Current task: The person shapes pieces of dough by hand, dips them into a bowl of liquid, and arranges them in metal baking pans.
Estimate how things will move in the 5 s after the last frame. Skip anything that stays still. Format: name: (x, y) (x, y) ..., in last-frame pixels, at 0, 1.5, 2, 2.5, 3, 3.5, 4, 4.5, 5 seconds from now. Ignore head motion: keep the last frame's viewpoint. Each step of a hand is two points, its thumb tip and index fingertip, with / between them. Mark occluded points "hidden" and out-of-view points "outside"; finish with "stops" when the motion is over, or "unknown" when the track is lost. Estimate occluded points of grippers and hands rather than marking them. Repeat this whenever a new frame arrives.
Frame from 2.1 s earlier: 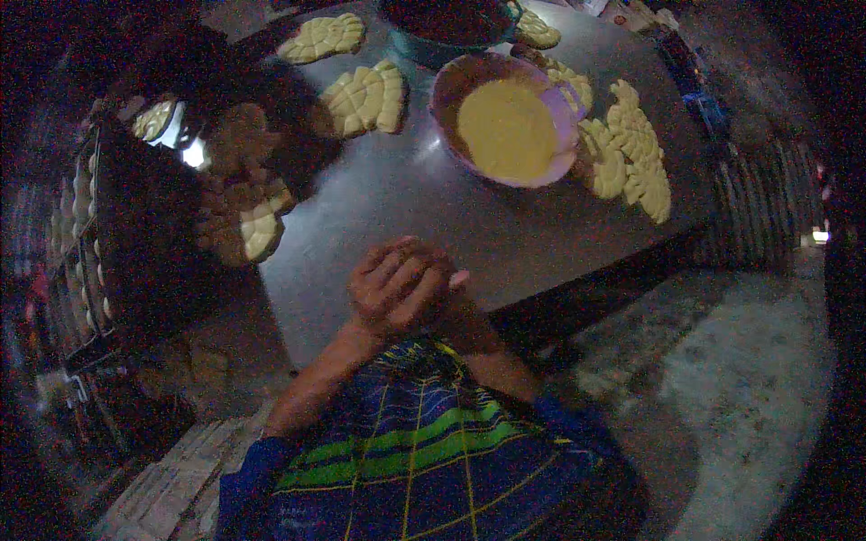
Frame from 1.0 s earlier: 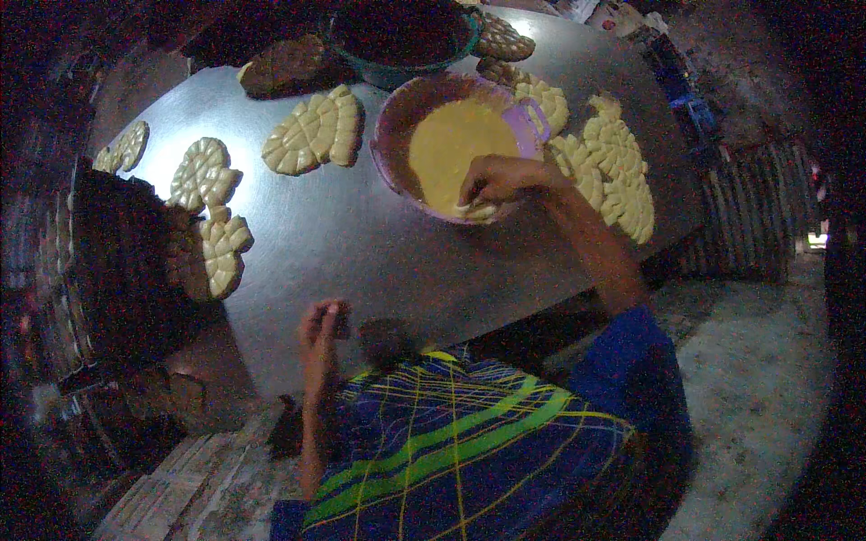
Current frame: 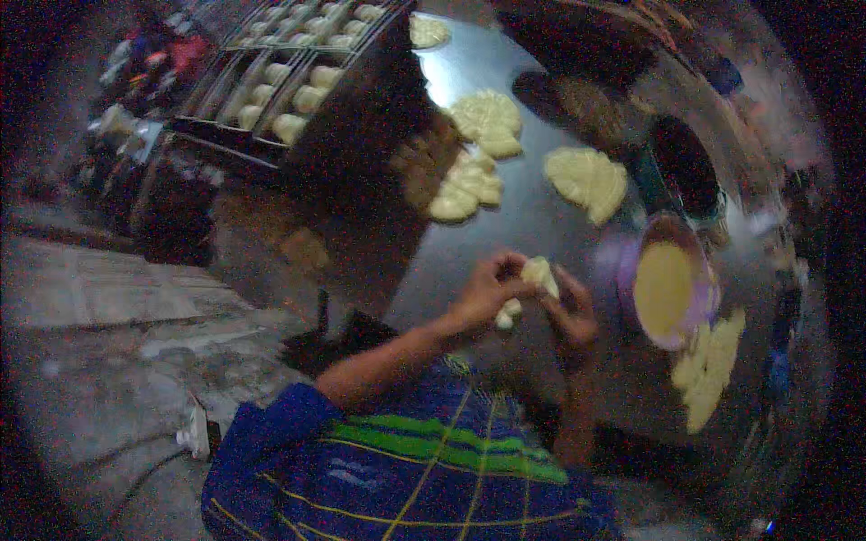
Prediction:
small dough piece: (539, 276) (524, 276) (524, 292) (515, 312) (540, 313) hidden hidden hidden (529, 312)
small dough piece: hidden hidden hidden hidden hidden (535, 239) (597, 258) (647, 276) (653, 186)
left hand: (536, 284)/(532, 275) (517, 270)/(523, 268) (516, 293)/(519, 291) (515, 314)/(528, 270) (478, 211)/(486, 193) (529, 238)/(531, 240) (592, 305)/(599, 285) (621, 287)/(625, 288) (438, 259)/(443, 262)
right hand: (542, 309)/(547, 284) (521, 296)/(527, 279) (526, 291)/(526, 291) (525, 316)/(528, 297) (542, 322)/(550, 309) (535, 248)/(543, 238) (547, 295)/(550, 279) (646, 285)/(647, 266) (652, 180)/(645, 172)

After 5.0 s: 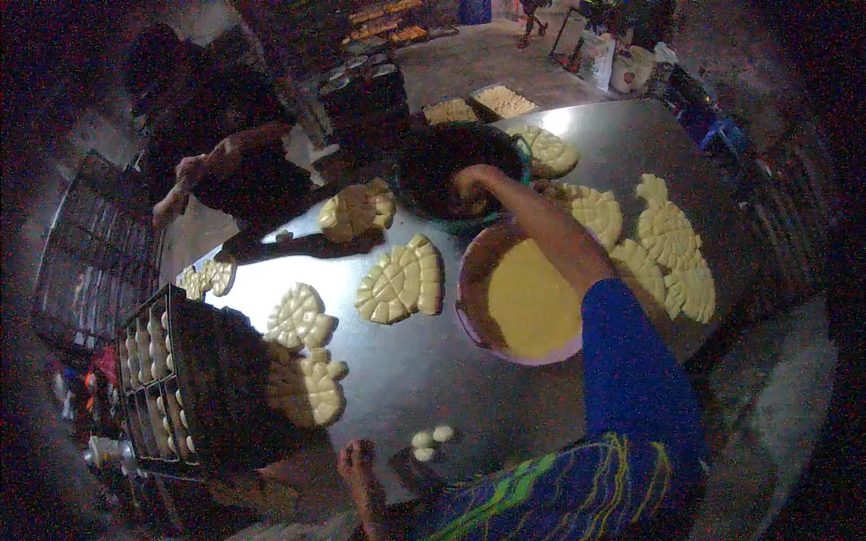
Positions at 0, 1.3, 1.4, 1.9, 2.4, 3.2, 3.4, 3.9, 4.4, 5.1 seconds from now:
small dough piece: (470, 204) (402, 407) (389, 409) (387, 444) (377, 420) (390, 436) (404, 445) (409, 447) (451, 432) (442, 442)
small dough piece: hidden hidden hidden hidden hidden (331, 381) (331, 381) (331, 381) (335, 379) (386, 402)
left hand: (354, 448)/(360, 445) (367, 417)/(379, 403) (368, 413)/(372, 394) (379, 450)/(350, 409) (371, 424)/(380, 409) (383, 436)/(392, 422) (395, 453)/(401, 440) (412, 450)/(401, 420) (358, 379)/(351, 370) (383, 396)/(391, 389)
right hand: (464, 202)/(454, 200) (426, 410)/(413, 389) (412, 424)/(394, 411) (403, 433)/(393, 425) (388, 440)/(373, 431) (405, 448)/(388, 437) (400, 446)/(404, 433) (427, 437)/(422, 426) (460, 440)/(455, 432) (394, 393)/(394, 377)

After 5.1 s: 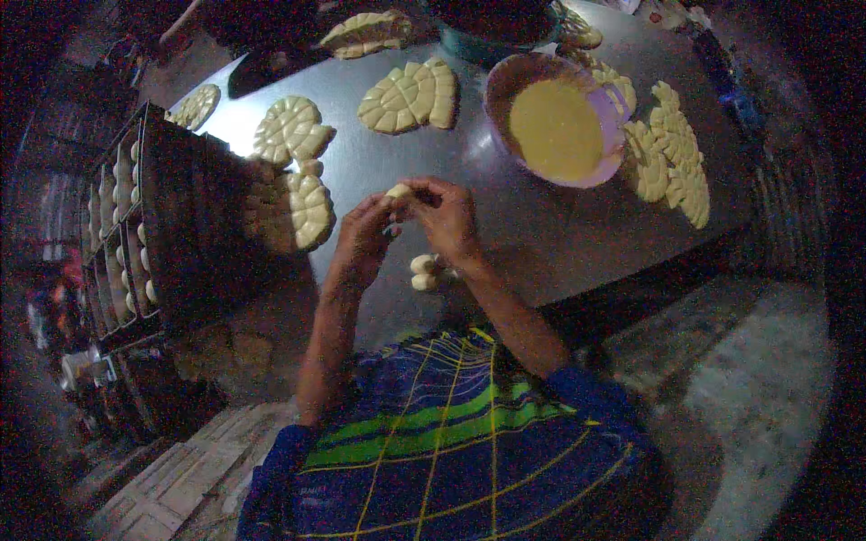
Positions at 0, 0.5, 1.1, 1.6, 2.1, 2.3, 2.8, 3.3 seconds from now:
small dough piece: (399, 193) (478, 264) (568, 173) (551, 170) (491, 206) (455, 221) (435, 280) (417, 258)
left hand: (388, 201)/(396, 197) (488, 274)/(493, 240) (366, 255)/(371, 247) (468, 227)/(485, 225) (446, 215)/(469, 210) (438, 224)/(444, 212) (421, 285)/(424, 277) (400, 246)/(413, 240)
right hand: (401, 199)/(401, 183) (468, 260)/(457, 242) (565, 172)/(548, 169) (553, 176)/(526, 157) (509, 212)/(500, 169) (482, 238)/(465, 217) (448, 282)/(435, 262) (426, 272)/(405, 245)

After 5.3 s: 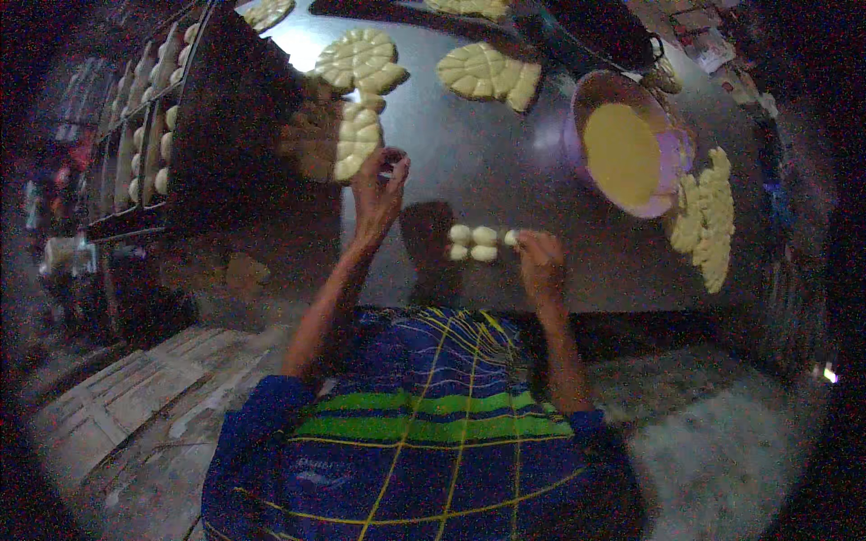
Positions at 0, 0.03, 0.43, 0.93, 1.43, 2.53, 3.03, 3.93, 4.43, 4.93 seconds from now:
small dough piece: hidden hidden hidden (467, 158) hidden (573, 60) (569, 46) (473, 188) (460, 201) hidden
left hand: (410, 166)/(403, 152) (398, 156)/(390, 144) (376, 99)/(366, 100) (450, 162)/(465, 171) (562, 262)/(568, 240) (408, 211)/(410, 211) (463, 172)/(480, 170) (481, 205)/(471, 183) (444, 183)/(455, 185) (460, 192)/(468, 170)
right hand: (516, 249)/(516, 235) (513, 251)/(512, 238) (521, 229)/(524, 214) (475, 167)/(478, 150) (505, 239)/(499, 225) (572, 54)/(558, 53) (572, 57)/(549, 28) (497, 224)/(488, 194) (482, 220)/(460, 179) (472, 198)/(480, 178)

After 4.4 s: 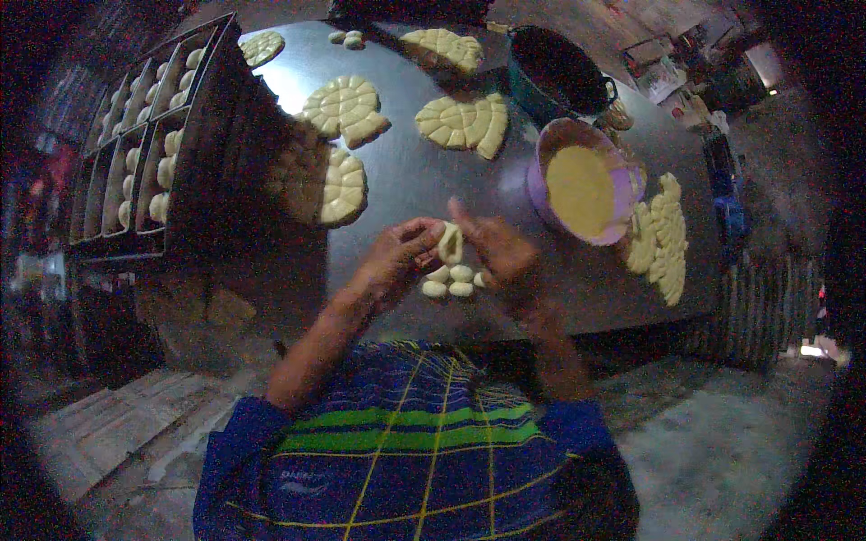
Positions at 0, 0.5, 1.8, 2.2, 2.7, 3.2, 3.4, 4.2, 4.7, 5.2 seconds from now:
small dough piece: (451, 242) hidden (486, 274) (467, 292) (470, 284) hidden hidden hidden hidden hidden
left hand: (436, 227)/(443, 228) (454, 234)/(459, 215) (495, 277)/(486, 231) (427, 274)/(427, 246) (422, 292)/(428, 257) (407, 287)/(415, 264) (413, 290)/(422, 270) (185, 274)/(179, 238) (98, 210)/(94, 211) (115, 214)/(104, 210)
right hand: (469, 258)/(454, 223) (462, 240)/(469, 223) (498, 272)/(501, 251) (472, 299)/(472, 288) (456, 295)/(467, 255) (429, 295)/(428, 264) (430, 304)/(429, 271) (209, 258)/(206, 223) (96, 182)/(95, 180) (104, 203)/(101, 203)

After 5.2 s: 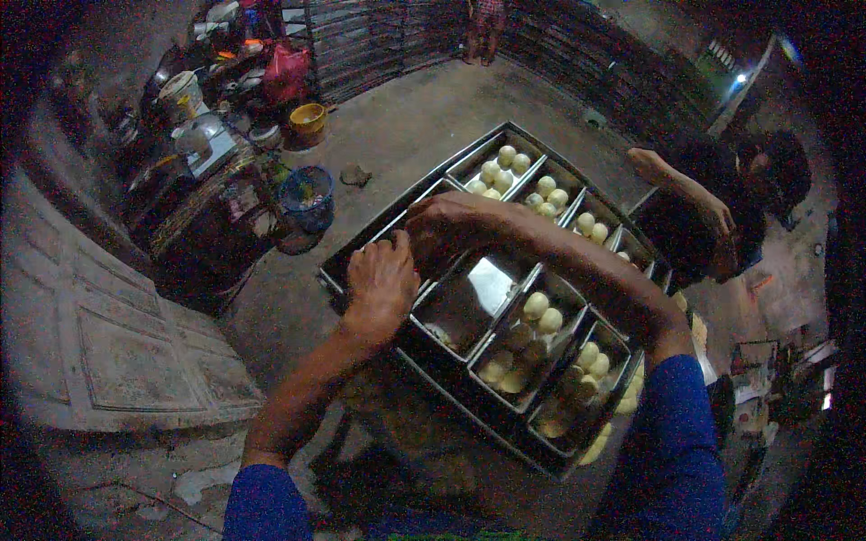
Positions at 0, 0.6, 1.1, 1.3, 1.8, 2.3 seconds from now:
left hand: (413, 274)/(398, 248) (419, 266)/(407, 231) (411, 258)/(398, 234) (410, 244)/(399, 223) (365, 388)/(356, 380) (411, 438)/(406, 428)
right hand: (426, 256)/(408, 239) (441, 250)/(410, 222) (430, 232)/(401, 214) (450, 226)/(428, 206) (682, 426)/(687, 412) (606, 500)/(606, 494)

